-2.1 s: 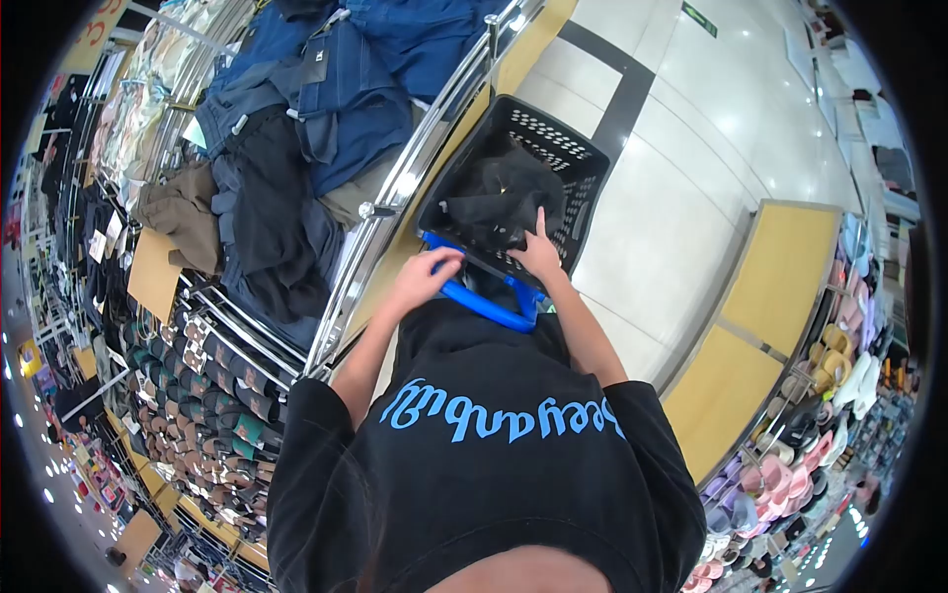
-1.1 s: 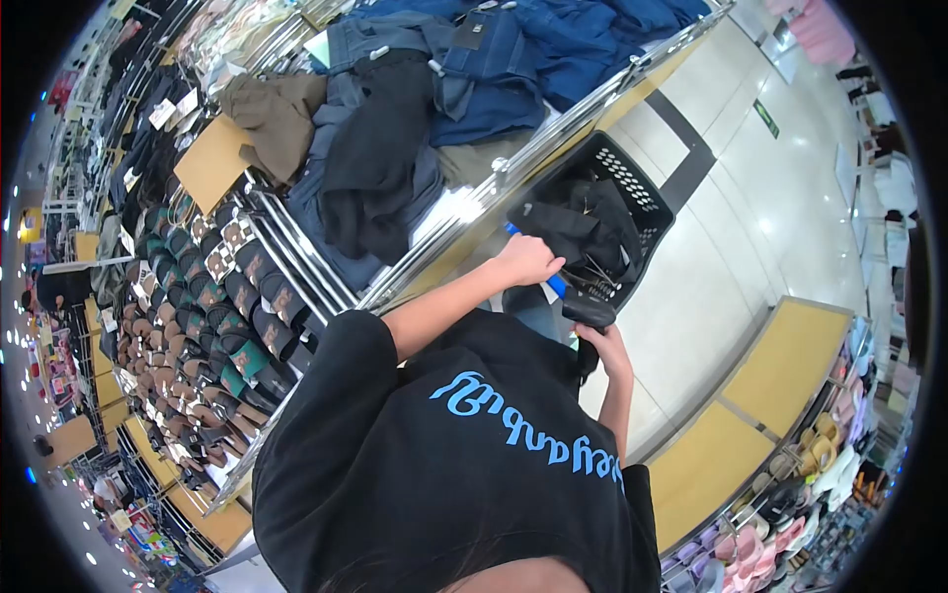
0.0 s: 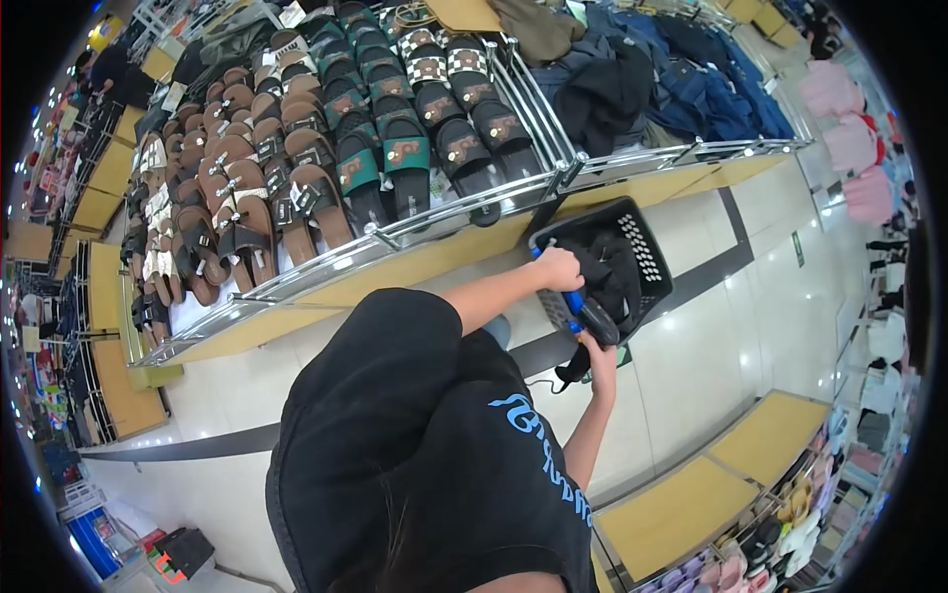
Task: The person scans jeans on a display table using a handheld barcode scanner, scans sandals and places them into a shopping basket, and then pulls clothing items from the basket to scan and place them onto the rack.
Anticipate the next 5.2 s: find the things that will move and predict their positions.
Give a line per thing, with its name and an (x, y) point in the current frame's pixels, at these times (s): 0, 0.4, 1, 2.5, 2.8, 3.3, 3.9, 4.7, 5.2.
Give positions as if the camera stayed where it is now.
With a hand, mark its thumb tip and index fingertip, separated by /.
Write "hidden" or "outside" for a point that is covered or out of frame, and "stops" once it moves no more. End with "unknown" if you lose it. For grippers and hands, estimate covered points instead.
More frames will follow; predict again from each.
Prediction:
black shopping basket with blue handle: (603, 274) (504, 306) (366, 381) (180, 407) (168, 407) (160, 405) (149, 410) (124, 344) (116, 291)
black handheld barcode scanner: (595, 326) (503, 390) (344, 440) (176, 442) (163, 435) (151, 431) (134, 404) (115, 335) (107, 283)
left hand: (580, 282)/(565, 281) (487, 344)/(472, 339) (346, 395)/(343, 386) (175, 412)/(178, 406) (161, 405)/(164, 400) (149, 410)/(152, 403) (140, 391)/(143, 384) (122, 328)/(126, 321) (115, 277)/(120, 272)
right hand: (584, 334)/(584, 330) (492, 394)/(498, 386) (331, 441)/(341, 435) (171, 438)/(179, 437) (158, 432)/(164, 430) (147, 427)/(153, 427) (129, 399)/(136, 401) (112, 328)/(116, 332) (105, 277)/(110, 282)

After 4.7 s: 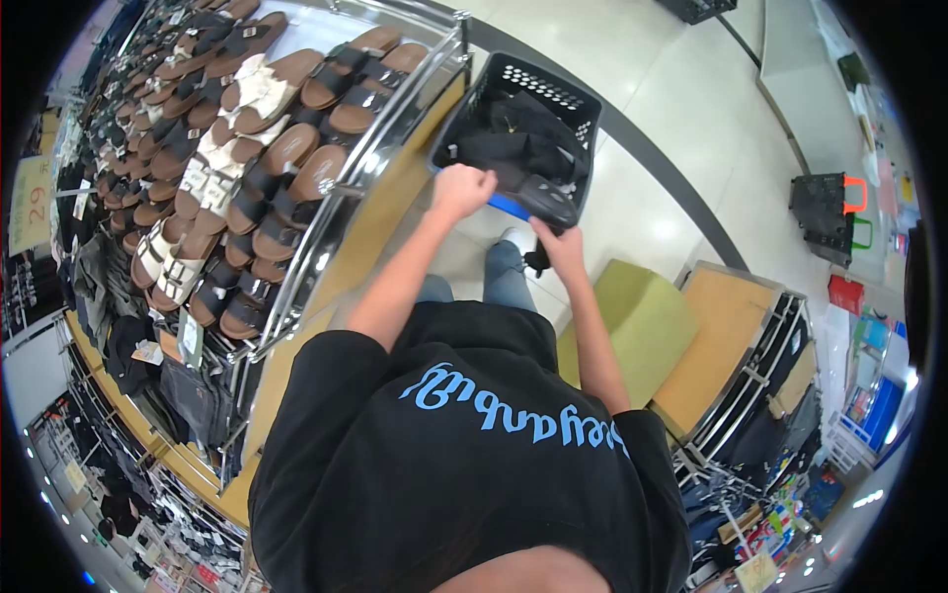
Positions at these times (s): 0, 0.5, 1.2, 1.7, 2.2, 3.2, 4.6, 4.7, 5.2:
black shopping basket with blue handle: (518, 141) (457, 225) (368, 375) (337, 426) (317, 464) (293, 480) (190, 455) (182, 449) (160, 426)
black handheld barcode scanner: (547, 206) (456, 334) (366, 460) (347, 508) (315, 526) (262, 529) (155, 469) (147, 461) (125, 438)
left hand: (492, 174)/(479, 188) (414, 299)/(406, 302) (340, 437)/(338, 431) (322, 497)/(320, 490) (293, 513)/(289, 507) (253, 523)/(251, 515) (155, 463)/(154, 458) (146, 456)/(146, 451) (122, 432)/(122, 428)
right hand: (533, 222)/(538, 214) (442, 349)/(454, 331) (359, 469)/(367, 455) (341, 512)/(347, 504) (308, 527)/(315, 519) (258, 531)/(260, 526) (149, 466)/(154, 465) (142, 458)/(147, 457) (120, 434)/(126, 436)

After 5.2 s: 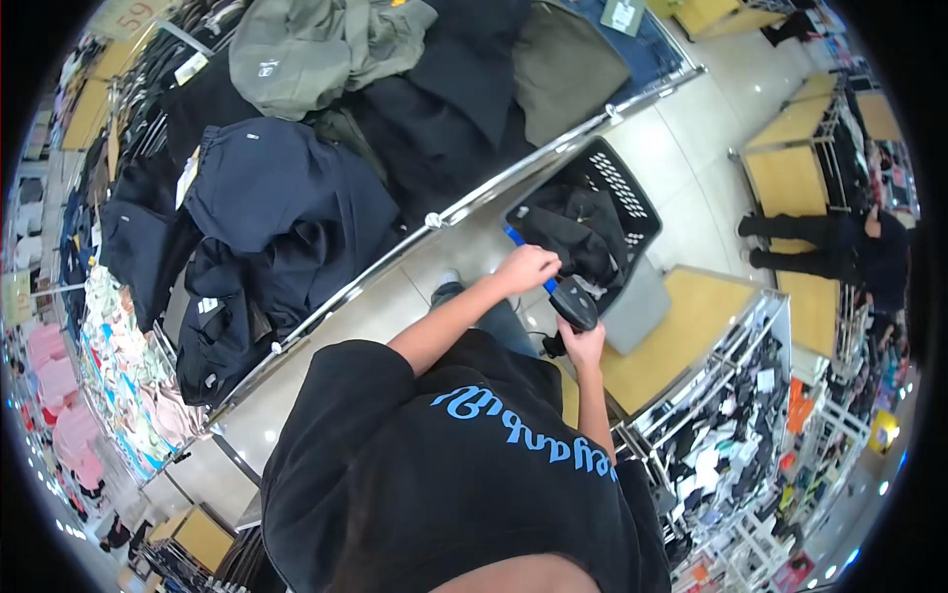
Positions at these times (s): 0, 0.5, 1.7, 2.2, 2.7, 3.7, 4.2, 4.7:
black shopping basket with blue handle: (584, 225) (533, 274) stops
black handheld barcode scanner: (573, 307) (509, 402) (434, 450) (172, 394) (194, 393) hidden hidden hidden
black trousers with tag: (578, 230) (520, 280) (252, 461) (154, 476) (155, 469) hidden hidden (113, 424)
left hand: (558, 268)/(550, 270) (480, 283)/(486, 264) (234, 473)/(205, 448) (127, 477)/(96, 454) (121, 489)/(103, 477) unknown
right hand: (559, 320)/(570, 311) (505, 421)/(512, 388) (413, 463)/(421, 452) (182, 416)/(174, 388) (177, 388)/(184, 401) unknown

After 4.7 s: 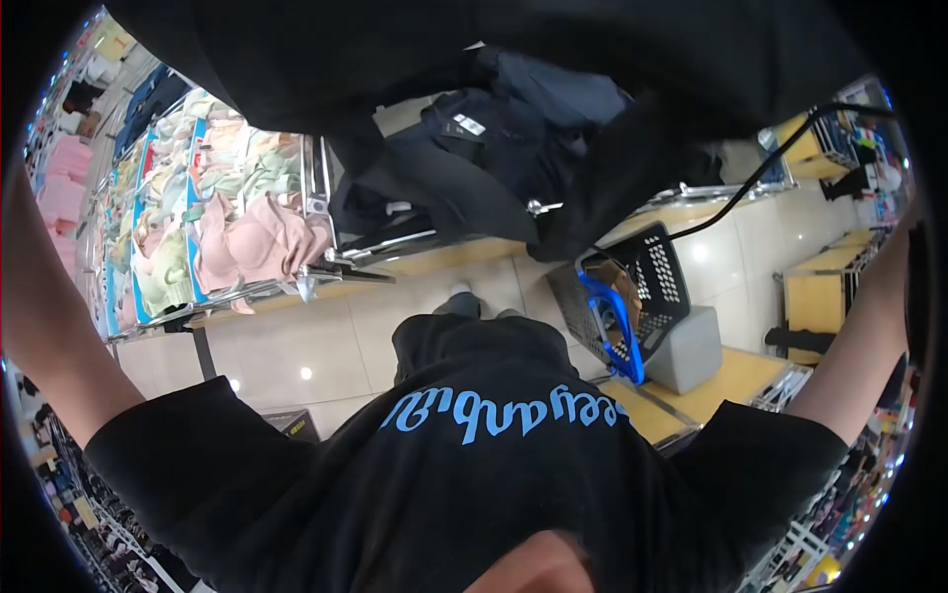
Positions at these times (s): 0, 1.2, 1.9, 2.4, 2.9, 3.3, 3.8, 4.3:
black handheld barcode scanner: hidden (755, 341) (797, 300) (824, 266) (840, 213) (803, 38) (643, 85) (638, 69)
black trousers with tag: (481, 52) (567, 354) (556, 318) (547, 287) (503, 225) (557, 77) (533, 133) (532, 122)
left hand: (250, 3)/outside (388, 216)/(381, 170) unknown

